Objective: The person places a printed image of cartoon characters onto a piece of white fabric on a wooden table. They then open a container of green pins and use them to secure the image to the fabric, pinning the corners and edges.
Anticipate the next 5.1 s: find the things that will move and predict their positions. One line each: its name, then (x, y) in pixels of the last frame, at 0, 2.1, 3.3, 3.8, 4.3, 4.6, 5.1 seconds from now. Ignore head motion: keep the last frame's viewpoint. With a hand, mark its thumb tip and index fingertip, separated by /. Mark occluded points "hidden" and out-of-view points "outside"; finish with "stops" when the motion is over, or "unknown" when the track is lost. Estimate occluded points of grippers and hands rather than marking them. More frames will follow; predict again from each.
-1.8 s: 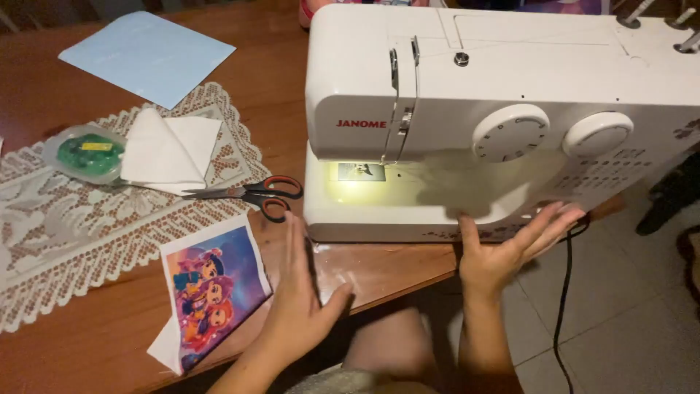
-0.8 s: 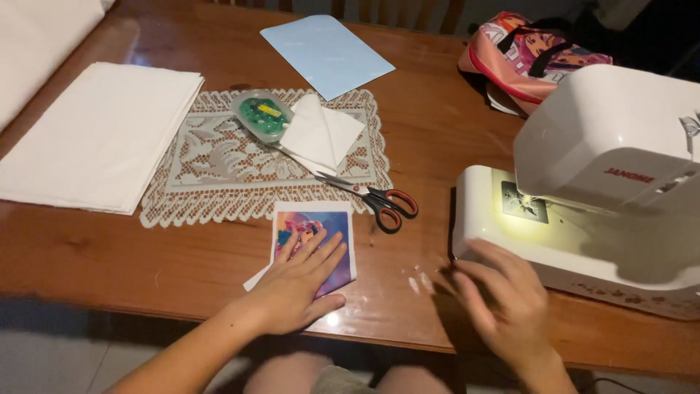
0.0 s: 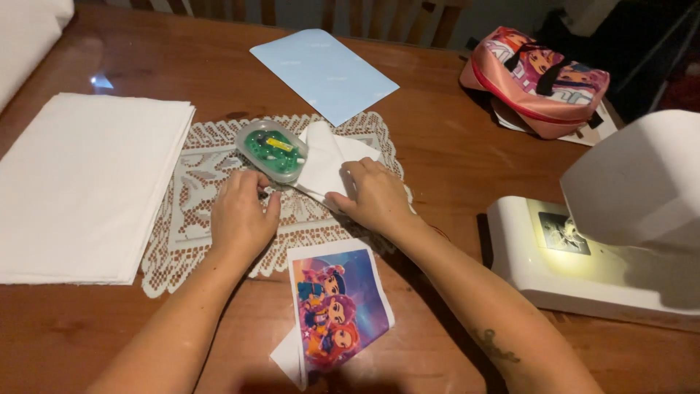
rectangular white fabric sheet: (87, 186) (87, 186) (87, 186) (71, 191) (70, 190) (71, 189) (74, 186)
small white fabric scrap: (334, 160) (330, 163) (353, 124) outside (223, 85) stops
plastic container of green pins: (272, 151) (272, 151) (272, 151) (272, 151) (237, 116) (271, 115) (271, 115)
left hand: (276, 197)/(263, 188) (291, 194)/(294, 183) (224, 157)/(217, 146) (142, 192)/(123, 182) (133, 190)/(128, 189) (106, 182)/(102, 171) (111, 158)/(106, 165)
right hand: (334, 195)/(346, 171) outside/(326, 379) (398, 102)/(373, 78) (246, 26)/outside (228, 146)/(205, 80) (208, 162)/(206, 155) (324, 274)/(330, 241)

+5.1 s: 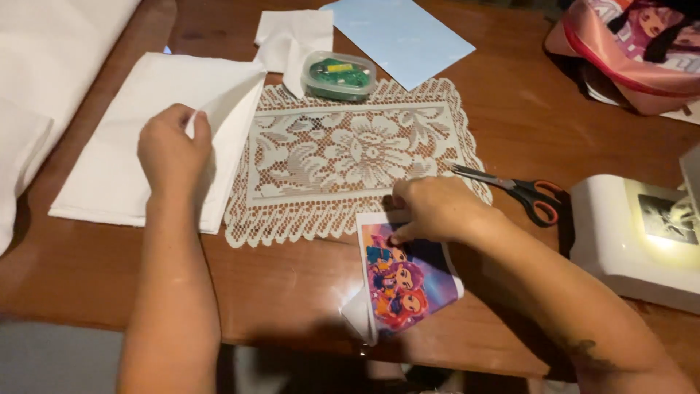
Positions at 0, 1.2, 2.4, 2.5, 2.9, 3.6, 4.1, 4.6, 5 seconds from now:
printed cartoon image fabric: (405, 271) (586, 333) (412, 250) (411, 248) (438, 232) (442, 219) stops
rectangular white fabric sheet: (164, 140) (416, 232) stops
left hand: (200, 114)/(195, 120) (581, 276)/(578, 225) (384, 222)/(383, 191) (382, 222)/(380, 197) (390, 198)/(386, 193) (369, 190)/(383, 189) (392, 202)/(394, 191) (389, 198)/(390, 186) (382, 197)/(382, 186)
right hand: (395, 238)/(400, 206) (590, 276)/(587, 247) (488, 261)/(494, 236) (485, 252)/(494, 239) (514, 213)/(511, 210) (543, 209)/(554, 195) (548, 215)/(549, 205) (536, 214)/(532, 201) (546, 210)/(522, 203)

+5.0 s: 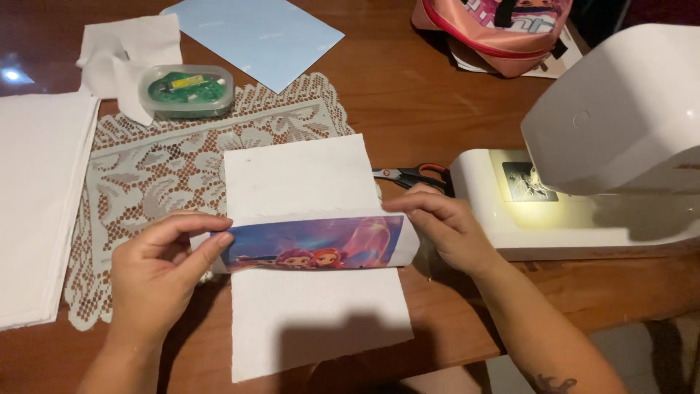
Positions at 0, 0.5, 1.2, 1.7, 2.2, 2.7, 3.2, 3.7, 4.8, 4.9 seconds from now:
printed cartoon image fabric: (315, 243) (316, 244) (317, 247) (318, 275) (318, 286) (322, 283) (316, 256) (310, 243) (319, 239) (322, 248)
left hand: (227, 237)/(225, 225) (234, 240)/(232, 227) (236, 242)/(234, 227) (241, 254)/(241, 235) (246, 263)/(250, 232) (241, 262)/(247, 224) (235, 246)/(238, 229) (225, 232)/(219, 217) (225, 235)/(223, 230) (218, 262)/(216, 259)
right hand: (410, 209)/(389, 205) (417, 206)/(395, 205) (418, 208)/(396, 196) (400, 217)/(387, 220) (370, 225)/(364, 211) (383, 227)/(388, 202) (390, 217)/(387, 198) (403, 218)/(402, 199) (414, 209)/(411, 204) (425, 229)/(422, 225)

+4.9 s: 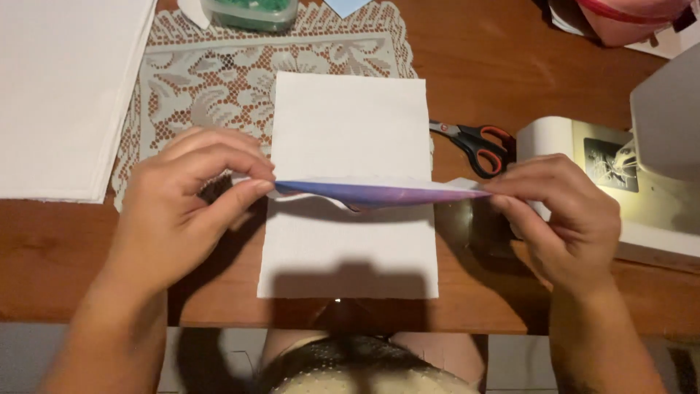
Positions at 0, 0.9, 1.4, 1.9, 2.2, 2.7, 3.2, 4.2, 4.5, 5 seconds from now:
printed cartoon image fabric: (377, 194) (352, 260) (349, 254) stops
left hand: (267, 185)/(265, 181) (270, 217)/(274, 218) (272, 211)/(275, 210) (274, 212)/(277, 211) (272, 211)/(276, 209) (273, 210)/(275, 208) (276, 209)/(274, 206) (278, 204)/(273, 205) (273, 207)/(274, 210) (275, 206)/(273, 211)
right hand: (495, 197)/(492, 192) (431, 224)/(431, 217) (427, 221)/(428, 215) (429, 215)/(429, 208) (429, 217)/(429, 210) (425, 217)/(426, 210) (423, 217)/(426, 210) (427, 215)/(428, 209) (431, 215)/(430, 214) (433, 215)/(430, 214)

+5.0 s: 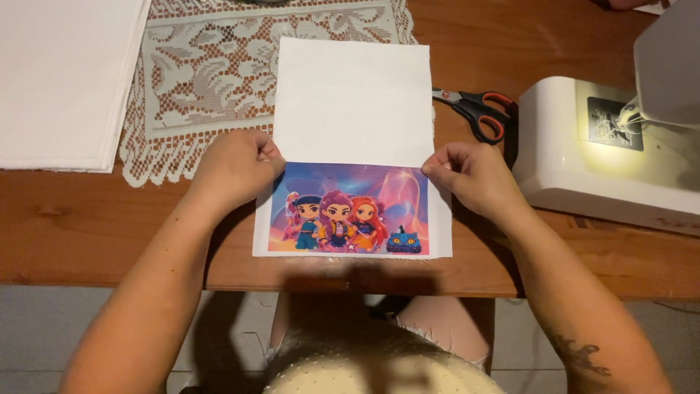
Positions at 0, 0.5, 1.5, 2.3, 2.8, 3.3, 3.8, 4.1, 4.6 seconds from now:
printed cartoon image fabric: (352, 209) (351, 213) (363, 188) (366, 170) (359, 182) (354, 209) (345, 224) (350, 212) (347, 212)
left hand: (275, 164)/(274, 170) (261, 182)/(263, 171) (264, 183)/(263, 168) (265, 167)/(263, 147) (257, 171)/(257, 171) (274, 165)/(278, 169) (268, 180)/(272, 183) (273, 172)/(276, 171) (275, 168)/(276, 167)
right hand: (431, 173)/(429, 173) (448, 182)/(450, 167) (469, 165)/(469, 150) (470, 168)/(477, 157) (473, 178)/(474, 175) (431, 173)/(430, 173) (428, 184)/(426, 183) stops

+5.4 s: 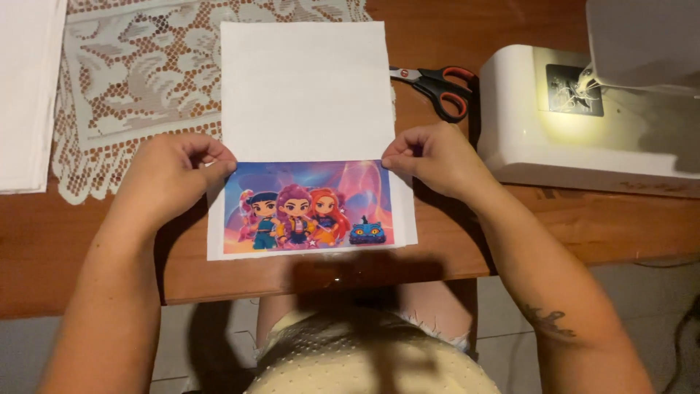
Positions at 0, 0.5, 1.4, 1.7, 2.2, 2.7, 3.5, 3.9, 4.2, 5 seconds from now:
left hand: (228, 165)/(230, 172) (228, 172)/(230, 168) (225, 173)/(230, 169) (228, 174)/(229, 170) (231, 174)/(229, 172) (230, 174)/(228, 171) (234, 177)/(236, 178) (297, 207)/(248, 158) (303, 207)/(251, 160) (304, 211)/(257, 175)

